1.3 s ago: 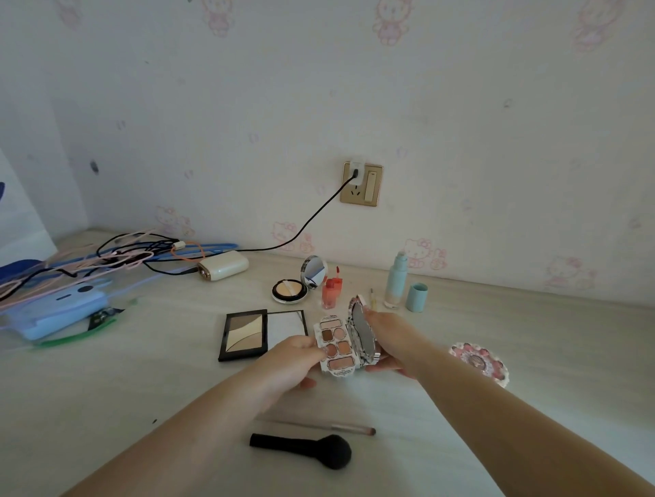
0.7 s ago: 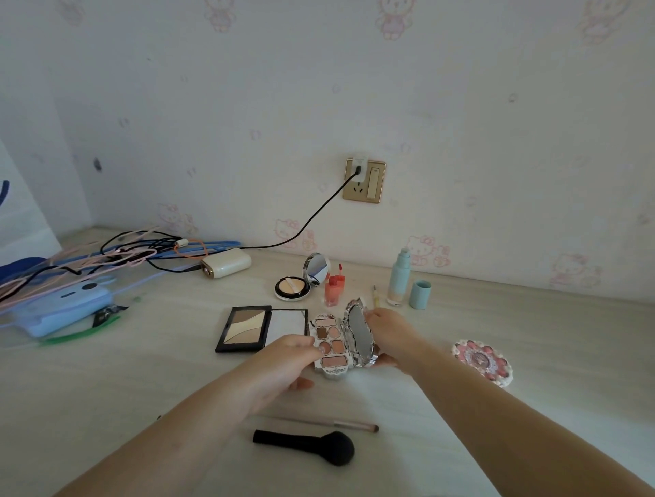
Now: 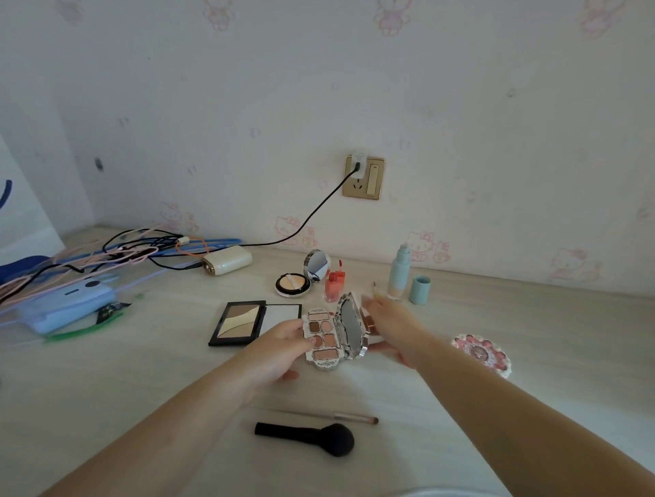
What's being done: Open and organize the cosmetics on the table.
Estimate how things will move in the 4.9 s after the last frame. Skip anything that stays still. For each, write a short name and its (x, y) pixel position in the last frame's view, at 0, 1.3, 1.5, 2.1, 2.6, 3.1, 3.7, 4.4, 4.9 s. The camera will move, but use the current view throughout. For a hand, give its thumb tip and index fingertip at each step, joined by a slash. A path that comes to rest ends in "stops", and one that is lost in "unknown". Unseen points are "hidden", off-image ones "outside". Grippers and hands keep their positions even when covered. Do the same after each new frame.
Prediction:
round pink blush compact: hidden (429, 327) (438, 323) (423, 319) (431, 333) (415, 339) (396, 339) stops
ornate pink and white powder compact: (481, 354) (481, 354) (481, 354) (481, 354) (481, 354) (481, 354) (481, 354) (481, 354) (499, 356)
left hand: (314, 334)/(317, 319) (417, 321)/(431, 319) (433, 314)/(458, 316) (447, 313)/(433, 305) (419, 323)/(428, 316) (401, 356)/(405, 342) (400, 360)/(406, 342) (416, 377)/(422, 347) (494, 372)/(495, 363)
right hand: (360, 295)/(356, 315) (438, 341)/(438, 303) (449, 335)/(443, 307) (446, 325)/(423, 316) (464, 314)/(444, 308) (445, 307)/(426, 312) (425, 313)/(417, 323) (463, 308)/(448, 290) (474, 379)/(480, 340)

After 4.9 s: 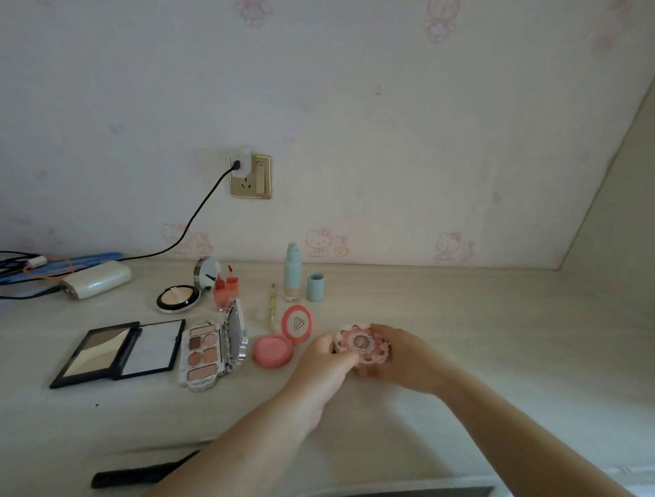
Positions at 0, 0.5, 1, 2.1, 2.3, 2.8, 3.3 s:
ornate pink and white powder compact: (361, 345) (370, 331) (353, 330) (383, 328) (386, 330) (369, 329) (363, 319)
left hand: (363, 361)/(369, 350) (348, 320)/(362, 320) (352, 308)/(361, 299) (371, 330)/(362, 323) (388, 364)/(370, 334) (363, 360)/(336, 332) (350, 339)/(321, 311)
right hand: (355, 369)/(365, 328) (364, 367)/(371, 298) (347, 342)/(354, 286) (427, 292)/(403, 301) (429, 296)/(407, 302) (401, 293)/(386, 299) (384, 281)/(375, 292)

